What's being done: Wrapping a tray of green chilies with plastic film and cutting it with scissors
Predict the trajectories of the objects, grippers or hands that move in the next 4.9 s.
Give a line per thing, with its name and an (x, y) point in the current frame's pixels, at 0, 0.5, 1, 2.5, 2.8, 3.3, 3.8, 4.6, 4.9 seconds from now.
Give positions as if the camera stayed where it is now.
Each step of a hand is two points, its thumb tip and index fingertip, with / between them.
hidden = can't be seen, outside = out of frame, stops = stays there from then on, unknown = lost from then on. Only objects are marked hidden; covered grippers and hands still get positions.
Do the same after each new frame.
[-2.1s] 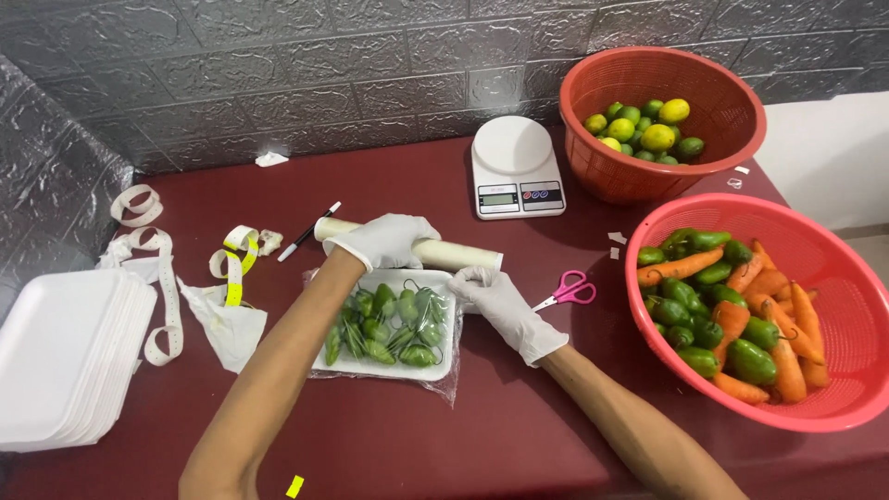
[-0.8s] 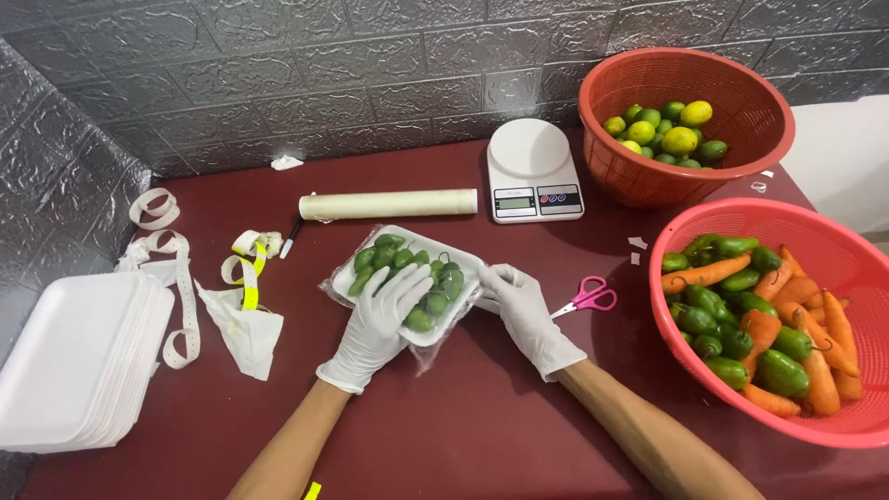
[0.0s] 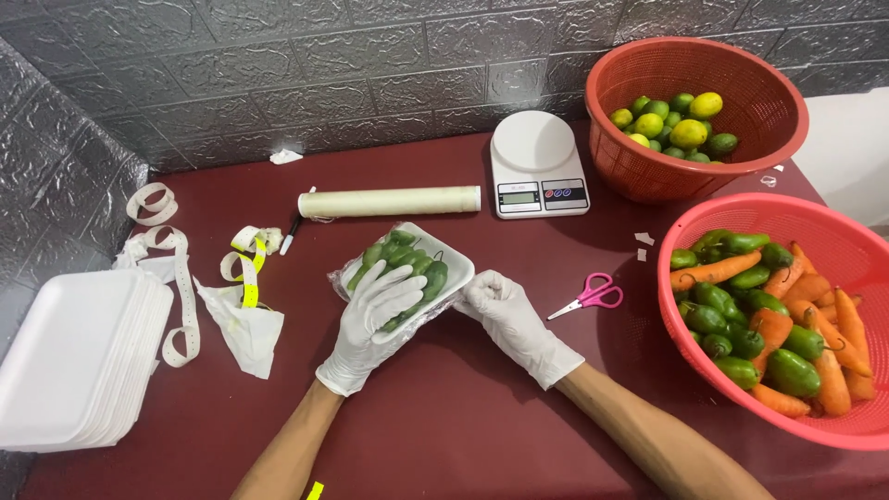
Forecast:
left hand: (419, 317)/(424, 293) (415, 325)/(431, 305) (427, 326)/(438, 307) (427, 333)/(437, 308) (421, 316)/(434, 297) (431, 316)/(438, 297) (421, 325)/(439, 307) (426, 324)/(432, 286) (414, 298)/(433, 277)
right hand: (462, 286)/(466, 293) (463, 293)/(465, 296) (460, 297)/(474, 290) (476, 298)/(483, 298) (466, 324)/(461, 313) (447, 301)/(455, 319) (442, 311)/(452, 312) (468, 299)/(480, 291) (455, 307)/(479, 282)

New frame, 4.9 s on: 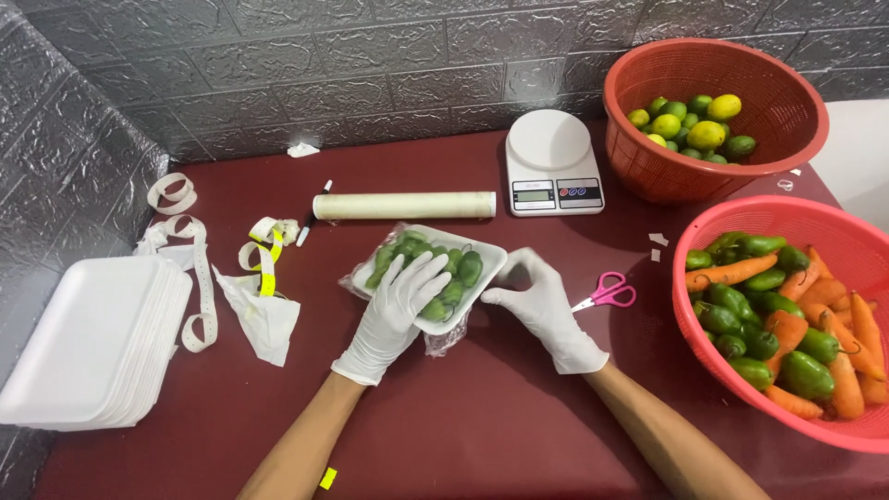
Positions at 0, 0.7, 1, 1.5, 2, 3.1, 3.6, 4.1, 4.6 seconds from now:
film-covered white tray of green chilies: (432, 276) (426, 273) (431, 278) (442, 286) (438, 283) (435, 284) (435, 284) (409, 272) (419, 275)
left hand: (432, 290)/(452, 270) (431, 287)/(448, 262) (440, 293)/(451, 269) (466, 320)/(463, 285) (471, 319)/(456, 289) (458, 322)/(448, 289) (446, 316)/(446, 285) (426, 284)/(436, 259) (438, 289)/(440, 264)
right hand: (472, 300)/(496, 277) (460, 298)/(459, 312) (462, 301)/(456, 312) (463, 319)/(503, 248) (459, 320)/(473, 292) (486, 295)/(490, 279) (493, 287)/(497, 274) (481, 295)/(459, 311) (440, 325)/(446, 333)

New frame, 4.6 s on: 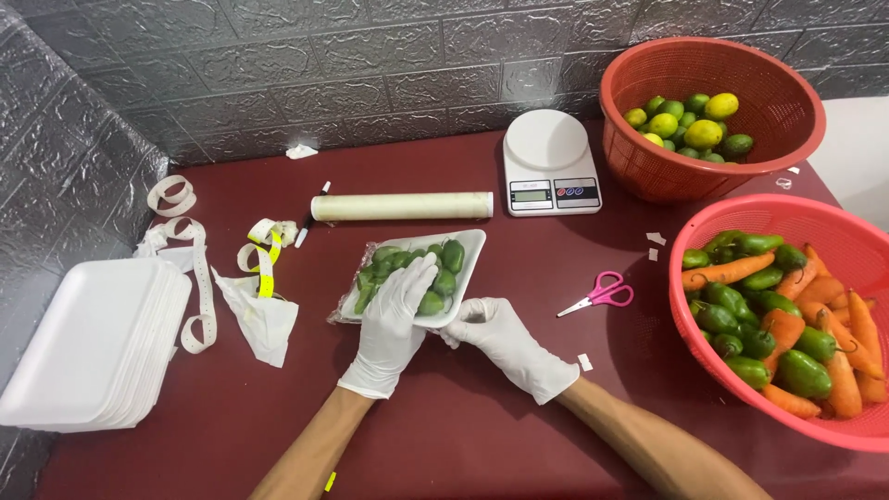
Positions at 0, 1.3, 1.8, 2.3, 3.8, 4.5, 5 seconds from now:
film-covered white tray of green chilies: (414, 278) (429, 290) (430, 289) (425, 285) (437, 302) (455, 293) (455, 293)
left hand: (434, 292)/(435, 266) (464, 329)/(457, 287) (454, 332)/(460, 285) (443, 325)/(447, 275) (485, 359)/(495, 310) (383, 268)/(382, 242) (395, 278)/(405, 268)
right hand: (435, 327)/(442, 335) (454, 319)/(466, 327) (459, 320)/(478, 316) (487, 294)/(509, 234) (499, 256)/(486, 275) (528, 233)/(490, 244) (521, 240)/(493, 232)

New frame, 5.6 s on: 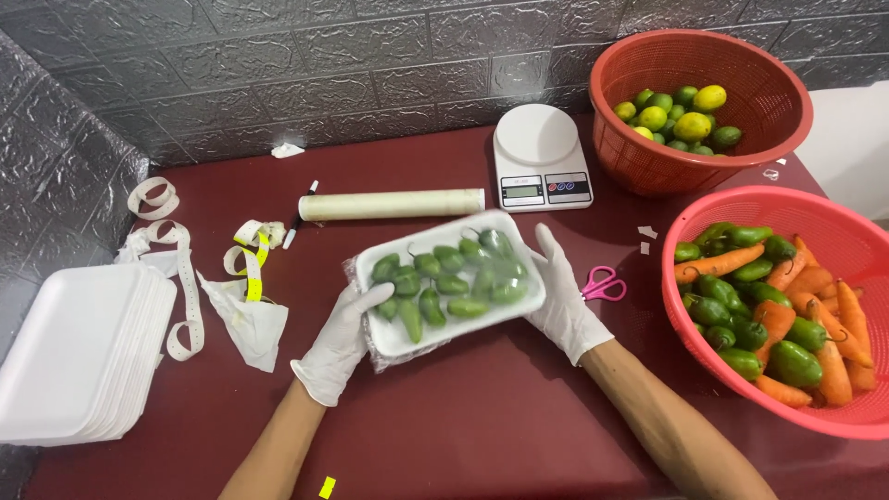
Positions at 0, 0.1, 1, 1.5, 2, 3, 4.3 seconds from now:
film-covered white tray of green chilies: (449, 282) (439, 268) (442, 261) (448, 268) (446, 280) (443, 279) (454, 270)
left hand: (396, 280)/(400, 260) (393, 277)/(391, 250) (405, 288)/(392, 254) (414, 296)/(402, 260) (402, 271)/(407, 263) (436, 289)/(429, 289) (417, 327)/(409, 281)
right hand: (534, 223)/(489, 236) (548, 213)/(480, 226) (467, 284)/(465, 290) (457, 285)/(513, 241) (465, 300)/(472, 286) (457, 297)/(460, 289) (487, 263)/(492, 254)

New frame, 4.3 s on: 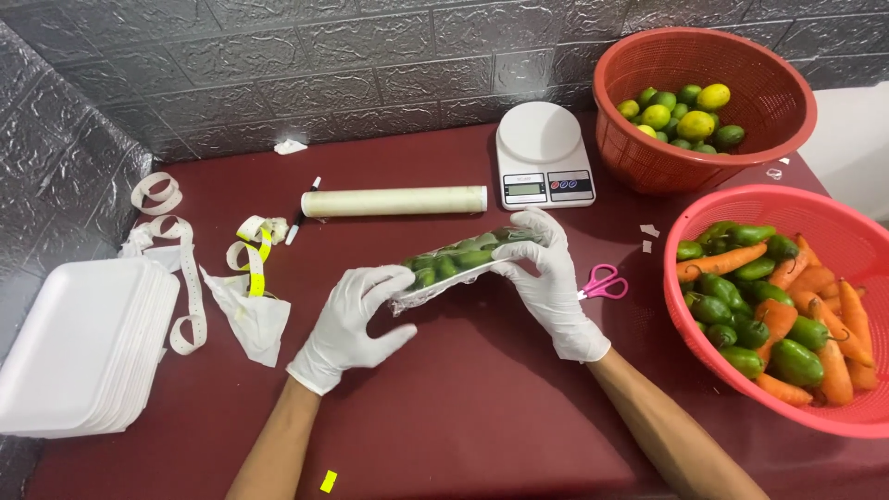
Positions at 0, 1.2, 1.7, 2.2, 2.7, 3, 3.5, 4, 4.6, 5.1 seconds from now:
film-covered white tray of green chilies: (456, 267) (456, 261) (457, 262) (470, 265) (469, 266) (466, 265) (468, 265) (468, 269) (474, 283) (476, 278)
left hand: (419, 324)/(411, 277) (435, 290)/(448, 266) (438, 309)/(444, 276) (469, 332)/(451, 280) (450, 308)/(449, 281) (450, 309)/(447, 281) (453, 312)/(454, 285) (459, 317)/(456, 288) (461, 315)/(480, 285) (433, 333)/(441, 258)
right hand: (489, 260)/(494, 251) (429, 308)/(436, 322) (428, 308)/(441, 323) (429, 318)/(443, 310) (444, 301)/(454, 317) (454, 277)/(456, 314) (474, 266)/(456, 304) (515, 230)/(501, 254) (536, 223)/(525, 215) (532, 223)/(517, 230)

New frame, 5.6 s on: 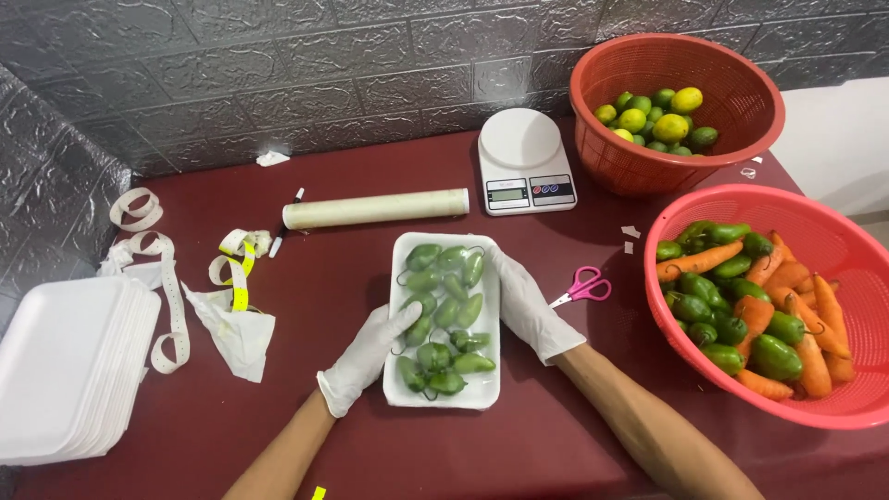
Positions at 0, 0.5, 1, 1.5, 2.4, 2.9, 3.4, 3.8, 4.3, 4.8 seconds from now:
film-covered white tray of green chilies: (444, 319) (370, 262) (393, 277) (406, 287) (383, 264) (386, 266) (390, 267) (393, 267) (358, 256) (353, 263)
left hand: (420, 306)/(422, 324) (371, 266)/(360, 256) (378, 269)/(387, 269) (391, 278)/(407, 283) (391, 284)/(376, 273) (402, 275)/(387, 267) (406, 280)/(390, 268) (403, 275)/(391, 261) (363, 265)/(359, 259) (373, 276)/(343, 261)
right hand: (480, 238)/(460, 261) (448, 278)/(443, 280) (442, 293)/(445, 293) (444, 292)/(458, 285) (457, 263)/(442, 286) (472, 256)/(459, 288) (477, 255)/(451, 280) (483, 256)/(455, 272) (432, 306)/(439, 300) (432, 311)/(443, 304)

